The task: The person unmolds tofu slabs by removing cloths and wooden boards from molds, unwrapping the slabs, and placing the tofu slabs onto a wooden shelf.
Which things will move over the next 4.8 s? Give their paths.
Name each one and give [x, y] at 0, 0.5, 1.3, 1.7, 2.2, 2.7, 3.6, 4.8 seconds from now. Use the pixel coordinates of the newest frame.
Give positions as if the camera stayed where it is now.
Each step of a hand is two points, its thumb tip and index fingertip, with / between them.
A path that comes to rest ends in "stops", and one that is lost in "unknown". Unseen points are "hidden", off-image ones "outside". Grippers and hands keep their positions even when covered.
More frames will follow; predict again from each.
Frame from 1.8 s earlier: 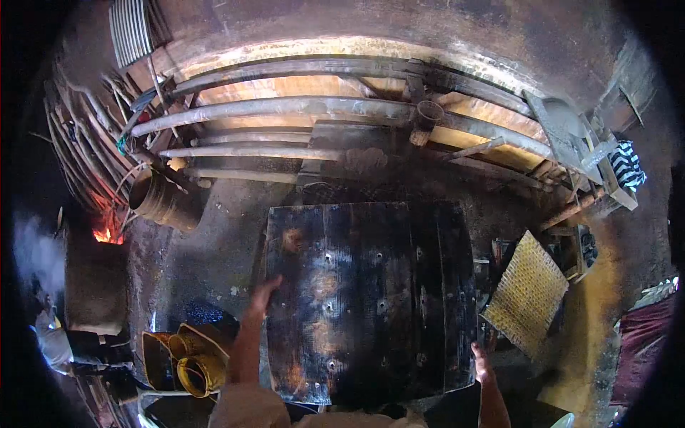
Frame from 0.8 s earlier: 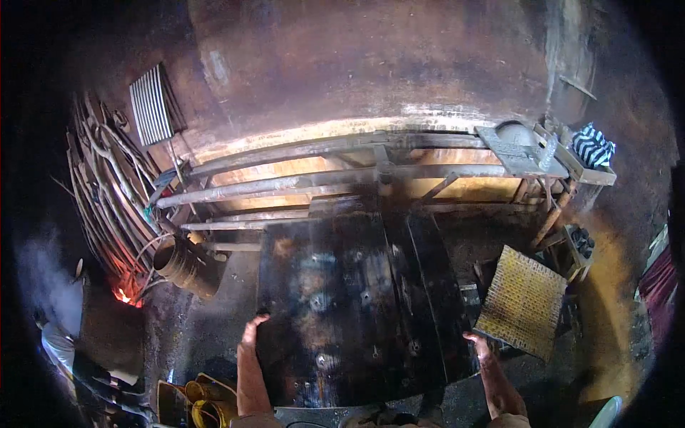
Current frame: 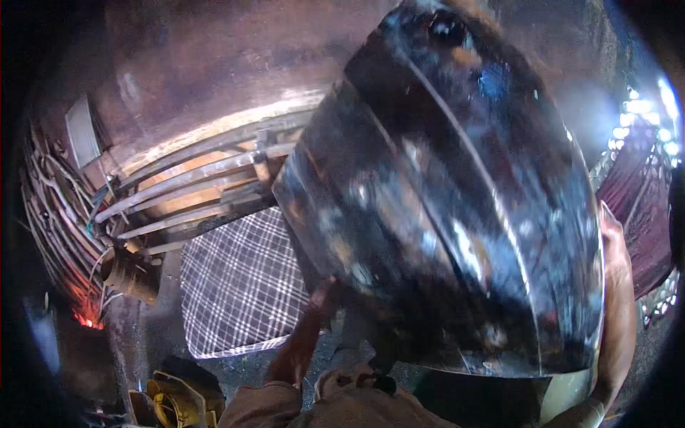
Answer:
dark wooden mold board with grid face: [449, 214] [456, 197] [427, 235] [423, 239] [415, 254] stops
dark plaid cloth: [242, 285] [242, 285] [242, 285] [242, 285] [242, 285] [233, 292] stops
left hand: [333, 279]/[344, 280] [415, 218]/[423, 222] [393, 249]/[387, 251] [366, 253]/[358, 250] [213, 314]/[198, 304] [196, 317]/[187, 308] [188, 329]/[189, 325] [167, 348]/[169, 350]
right hand: [480, 344]/[483, 343] [454, 166]/[466, 170] [391, 267]/[397, 262] [395, 300]/[401, 290] [338, 258]/[342, 249] [164, 272]/[162, 269] [155, 256]/[156, 257] [168, 218]/[165, 214]

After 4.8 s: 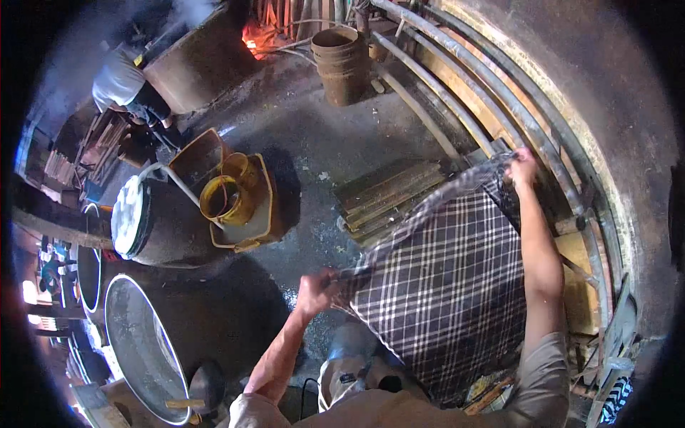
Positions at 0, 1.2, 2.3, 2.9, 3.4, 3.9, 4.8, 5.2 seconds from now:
dark plaid cloth: [444, 284] [475, 300] [538, 403] [539, 392] hidden hidden hidden hidden
white tofu slab on a slatted tray: hidden [429, 244] [429, 244] [429, 244] [429, 244] [429, 244] [444, 281] [429, 239]
left hand: [338, 282]/[335, 281] [425, 390]/[425, 379] unknown
right hand: [509, 158]/[512, 151] [560, 236]/[550, 225] [605, 398]/[607, 389] [585, 405]/[587, 401] [483, 375]/[488, 367] [497, 369]/[500, 368] [514, 339]/[522, 337] [505, 284]/[505, 290]

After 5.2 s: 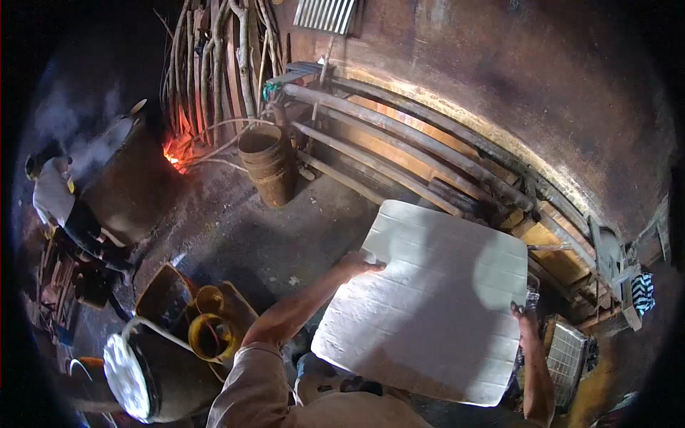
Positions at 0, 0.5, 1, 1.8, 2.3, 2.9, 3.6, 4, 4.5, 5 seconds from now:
white tofu slab on a slatted tray: [428, 302] [326, 245] [318, 170] [348, 118] [353, 113] [353, 93] stops
left hand: [383, 271]/[373, 260] [246, 198]/[246, 192] [258, 115]/[258, 117] [318, 68]/[317, 72] [328, 69]/[325, 75] [339, 74]/[337, 69] [318, 191]/[326, 197] [362, 279]/[367, 281] [469, 374]/[469, 375] [520, 378]/[518, 376]
right hand: [512, 307]/[514, 309] [394, 223]/[395, 229] [371, 135]/[376, 140] [381, 89]/[385, 97] [384, 91]/[387, 96] [379, 101]/[380, 104] [376, 278]/[381, 282] [359, 379]/[363, 380] [444, 408]/[447, 407] [517, 385]/[519, 385]

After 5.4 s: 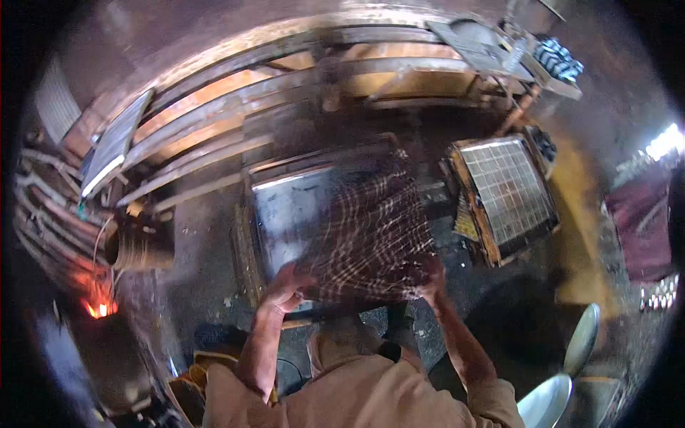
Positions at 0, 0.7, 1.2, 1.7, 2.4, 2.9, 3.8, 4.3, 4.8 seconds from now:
dark plaid cloth: [372, 238] [377, 220] [379, 218] [384, 229] [456, 204] [499, 194] [509, 194] stops
gray metal pressing tray: [300, 227] [300, 227] [300, 227] [300, 227] [300, 227] [300, 227] [344, 250] [344, 257] [374, 242]
left hand: [320, 281]/[318, 259] [367, 293]/[366, 280] [366, 293]/[364, 286] [372, 301]/[369, 297] [591, 284]/[592, 276] [589, 273]/[583, 267] [290, 303]/[281, 297] [277, 320]/[272, 316] [289, 321]/[297, 327]
right hand: [416, 270]/[419, 257] [398, 279]/[391, 269] [395, 279]/[391, 271] [406, 294]/[400, 282] [467, 288]/[469, 271] [610, 181]/[606, 164] [493, 251]/[497, 248] [439, 277]/[442, 270] [470, 270]/[467, 271]

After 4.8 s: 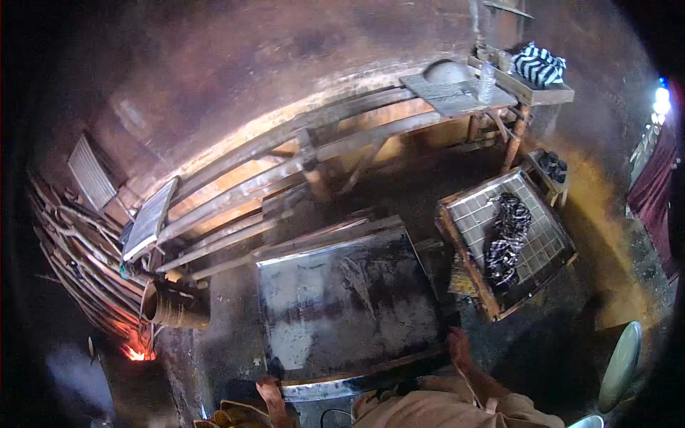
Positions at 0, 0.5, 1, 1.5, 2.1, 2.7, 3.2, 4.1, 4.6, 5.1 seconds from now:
gray metal pressing tray: [348, 312] [491, 244] [513, 244] [508, 233] stops
woven bamboo mat: [321, 299] [321, 299] [321, 299] [321, 299] [321, 299] [321, 299] [321, 299] [427, 220] [530, 204] [511, 239]
white mold lining cloth: hidden [397, 269] [397, 269] [397, 269] [263, 317] [249, 318] [367, 294] [328, 299] stops
left hand: [268, 372]/[274, 378] [440, 266]/[438, 272] [468, 261]/[466, 262] [402, 273]/[392, 267] [293, 355]/[281, 347] [253, 362]/[247, 361] [286, 351]/[271, 339] [492, 201]/[476, 198] [515, 205]/[504, 199] [360, 320]/[358, 316]
right hand: [448, 333]/[449, 333] [563, 283]/[563, 281] [563, 285]/[562, 286] [497, 238]/[496, 230] [276, 299]/[286, 279] [254, 295]/[249, 289] [369, 301]/[361, 293] [453, 318]/[439, 313] [605, 259]/[605, 249] [476, 338]/[473, 333]

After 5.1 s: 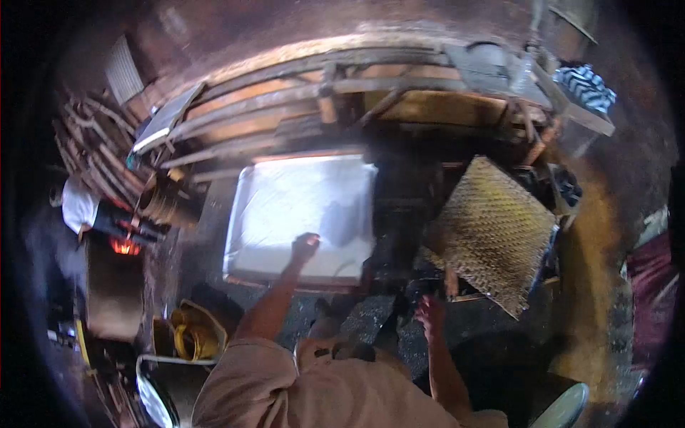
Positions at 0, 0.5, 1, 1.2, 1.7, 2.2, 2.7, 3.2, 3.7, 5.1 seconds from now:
white mold lining cloth: [303, 219] [303, 219] [294, 219] [289, 216] [281, 169] [294, 172] [290, 202] [283, 218] [263, 275] [295, 214]
left hand: [318, 241]/[318, 237] [229, 251]/[231, 242] [229, 235]/[228, 233] [224, 225]/[223, 220] [210, 138]/[225, 137] [234, 146]/[231, 140] [243, 186]/[243, 176] [228, 229]/[230, 221] [194, 322]/[194, 324] [230, 207]/[233, 213]
right hand: [421, 305]/[422, 299] [344, 254]/[346, 247] [357, 248]/[359, 243] [346, 248]/[357, 237] [365, 104]/[364, 106] [375, 117]/[377, 114] [350, 171]/[350, 164] [343, 236]/[338, 217] [360, 363]/[362, 361] [367, 196]/[369, 201]

